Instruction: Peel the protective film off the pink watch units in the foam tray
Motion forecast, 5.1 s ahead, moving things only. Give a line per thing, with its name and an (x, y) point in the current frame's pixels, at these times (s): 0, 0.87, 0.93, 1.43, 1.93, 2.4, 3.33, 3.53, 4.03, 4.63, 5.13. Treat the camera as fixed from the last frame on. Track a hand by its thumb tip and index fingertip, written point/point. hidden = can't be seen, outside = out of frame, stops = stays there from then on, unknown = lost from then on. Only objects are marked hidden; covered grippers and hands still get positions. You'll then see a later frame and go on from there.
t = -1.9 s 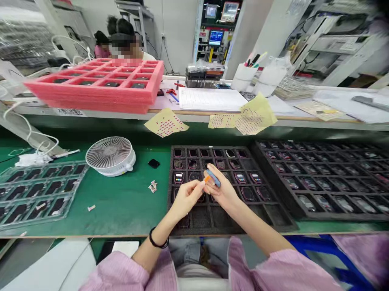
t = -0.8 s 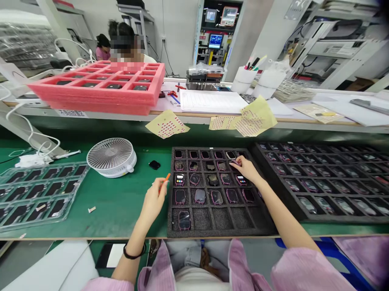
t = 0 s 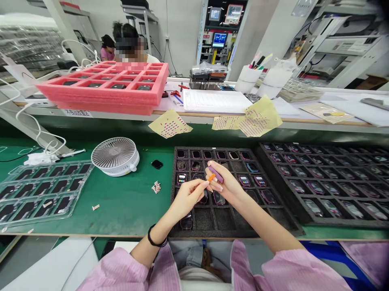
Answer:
orange pry tool: (210, 179) (199, 175) (198, 177) (182, 178) (165, 182) (151, 185) (207, 181) (207, 182) (206, 182) (195, 179) (153, 185)
pink watch unit: (215, 174) (210, 178) (209, 182) (192, 182) (235, 162) (237, 164) (239, 168) stops
pink watch unit: (224, 166) (224, 166) (224, 166) (224, 166) (224, 166) (224, 166) (213, 174) (214, 175) (212, 178) (204, 186) (223, 164)
left hand: (209, 182)/(211, 192) (206, 178)/(203, 188) (206, 179)/(202, 187) (191, 179)/(183, 189) unknown
right hand: (209, 162)/(212, 172) (205, 168)/(207, 175) (204, 170)/(204, 174) (200, 175)/(198, 170) (231, 162)/(233, 159) (230, 162)/(233, 163) (209, 166)/(207, 168) (208, 166)/(208, 170) (205, 169)/(205, 175) (197, 174)/(197, 175) (221, 159)/(222, 162)

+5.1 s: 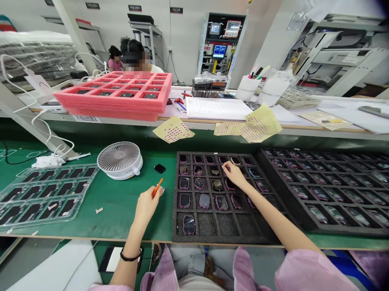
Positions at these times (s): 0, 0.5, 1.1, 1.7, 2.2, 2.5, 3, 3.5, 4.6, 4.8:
orange pry tool: (157, 188) (163, 185) (200, 181) (201, 184) (201, 184) (195, 180) (162, 185) (157, 182) (184, 178) (188, 179)
dark watch unit: (214, 171) (214, 169) (207, 180) (207, 179) (206, 181) (204, 185) (215, 166) (213, 171) stops
left hand: (162, 188)/(159, 197) (168, 186)/(166, 193) (199, 184)/(200, 196) (200, 186)/(201, 198) (201, 187)/(202, 199) (203, 183)/(198, 193) (165, 186)/(160, 195) (160, 182)/(158, 188) (184, 181)/(186, 189) (188, 181)/(190, 192)
right hand: (223, 164)/(224, 166) (207, 167)/(213, 168) (199, 169)/(201, 175) (200, 168)/(202, 174) (199, 170)/(197, 173) (195, 173)/(196, 174) (211, 159)/(214, 162) (219, 163)/(224, 169) (188, 166)/(188, 167) (188, 166)/(190, 170)

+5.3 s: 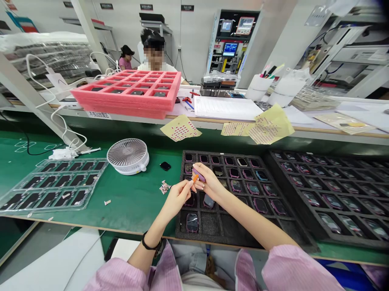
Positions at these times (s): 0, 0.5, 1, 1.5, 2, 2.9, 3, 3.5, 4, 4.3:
orange pry tool: (195, 179) (194, 180) (196, 175) (174, 176) (164, 185) (182, 176) (190, 176) (193, 178) (192, 180) (185, 177)
pink watch unit: (199, 175) (199, 175) (201, 173) (206, 164) (203, 167) hidden hidden hidden (206, 171) (206, 171)
pink watch unit: (188, 168) (188, 168) (188, 168) (188, 168) (188, 168) (193, 166) (195, 169) (197, 173) (196, 176) (194, 178)
left hand: (193, 181)/(195, 192) (194, 182)/(196, 191) (194, 179)/(196, 188) (181, 178)/(177, 188) (167, 187)/(166, 192) (182, 179)/(184, 187) (188, 179)/(190, 188) (192, 180)/(194, 191) (191, 181)/(194, 191) (188, 179)/(188, 191)
right hand: (193, 166)/(196, 171) (194, 166)/(196, 170) (196, 165)/(198, 172) (202, 160)/(202, 162) (199, 167)/(199, 168) (190, 160)/(190, 163) (191, 162)/(192, 165) (191, 165)/(194, 168) (190, 168)/(194, 175) (189, 171)/(191, 173)

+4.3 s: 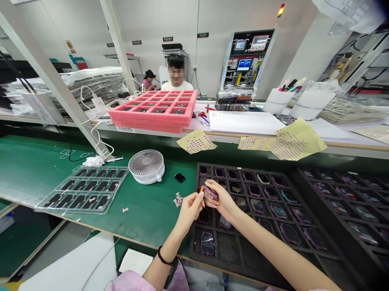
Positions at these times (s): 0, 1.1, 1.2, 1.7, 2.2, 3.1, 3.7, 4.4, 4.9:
orange pry tool: (201, 190) (179, 200) (179, 200) (185, 198) (201, 195) (219, 198) (240, 208) (216, 202) (179, 198)
pink watch unit: (210, 192) (204, 180) stops
pink watch unit: (204, 196) (204, 196) (204, 196) (202, 194) (208, 194) (228, 198) (251, 209) (230, 212) (210, 193)
left hand: (204, 193)/(203, 205) (185, 199)/(183, 207) (185, 199)/(183, 208) (188, 199)/(190, 206) (200, 197)/(201, 207) (219, 202)/(218, 215) (242, 212)/(239, 224) (227, 207)/(215, 215) (186, 199)/(179, 209)
right hand: (205, 184)/(207, 187) (203, 179)/(203, 178) (205, 183)/(204, 183) (199, 195)/(202, 194) (204, 184)/(204, 187) (221, 186)/(221, 193) (239, 194)/(238, 200) (223, 200)/(220, 199) (209, 187)/(208, 186)

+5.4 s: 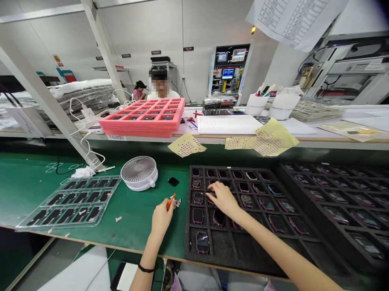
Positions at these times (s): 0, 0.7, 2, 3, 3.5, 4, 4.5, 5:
orange pry tool: (171, 201) (206, 194) (225, 198) (175, 199) (219, 198) (241, 198) (244, 200) (227, 194)
pink watch unit: (211, 198) (215, 189) (228, 195) (220, 197) stops
dark watch unit: hidden hidden hidden (233, 197) (235, 193) (247, 196) (249, 197) (237, 202)
left hand: (173, 200)/(172, 208) (205, 201)/(207, 208) (226, 198)/(224, 212) (180, 199)/(177, 204) (219, 201)/(220, 207) (241, 202)/(242, 215) (246, 202)/(245, 215) (234, 197)/(226, 208)
right hand: (207, 194)/(207, 191) (213, 192)/(213, 188) (223, 186)/(226, 194) (228, 193)/(230, 193) (230, 193)/(230, 189) (240, 186)/(239, 191) (242, 187)/(242, 192) (233, 187)/(232, 189)

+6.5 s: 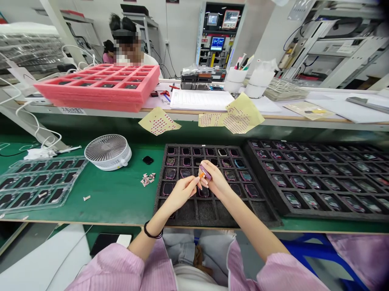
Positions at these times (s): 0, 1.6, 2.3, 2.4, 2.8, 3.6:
orange pry tool: (201, 175) (200, 178) (176, 173) (160, 175) (142, 181) (207, 178)
pink watch unit: (206, 171) (205, 175) (210, 165) (215, 164) (214, 176) hidden
pink watch unit: (230, 175) (230, 175) (230, 175) (229, 174) (227, 172) (215, 174)
left hand: (198, 178)/(199, 189) (201, 179)/(200, 191) (183, 175)/(178, 185) (168, 176)/(164, 185) (146, 180)/(145, 186) (204, 182)/(204, 192)
right hand: (201, 163)/(202, 167) (200, 165)/(202, 173) (205, 161)/(207, 163) (209, 162)/(212, 162) (222, 169)/(223, 169) (211, 165)/(211, 168)

